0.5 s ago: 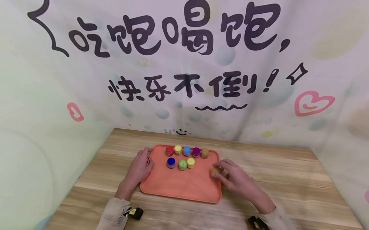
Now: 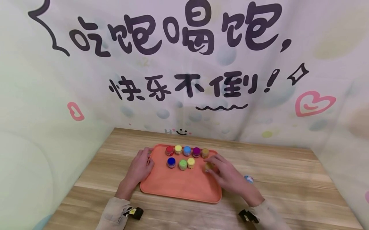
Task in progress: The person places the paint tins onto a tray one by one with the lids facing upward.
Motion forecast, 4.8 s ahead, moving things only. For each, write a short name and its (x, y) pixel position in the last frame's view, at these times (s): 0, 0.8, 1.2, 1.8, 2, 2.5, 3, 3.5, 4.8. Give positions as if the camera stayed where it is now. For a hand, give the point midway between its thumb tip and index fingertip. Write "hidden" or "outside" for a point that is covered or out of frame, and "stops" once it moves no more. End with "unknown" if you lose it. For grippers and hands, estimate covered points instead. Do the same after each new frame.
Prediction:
ochre paint tin: (209, 167) (200, 164) stops
light blue paint tin: (248, 180) (248, 180) (248, 180) (248, 180) (248, 180) (248, 180) (248, 184) (247, 183) (223, 172)
right hand: (204, 166) (196, 164) (199, 164) (219, 169) (224, 171) (236, 178) (246, 184) (241, 184) (220, 172)

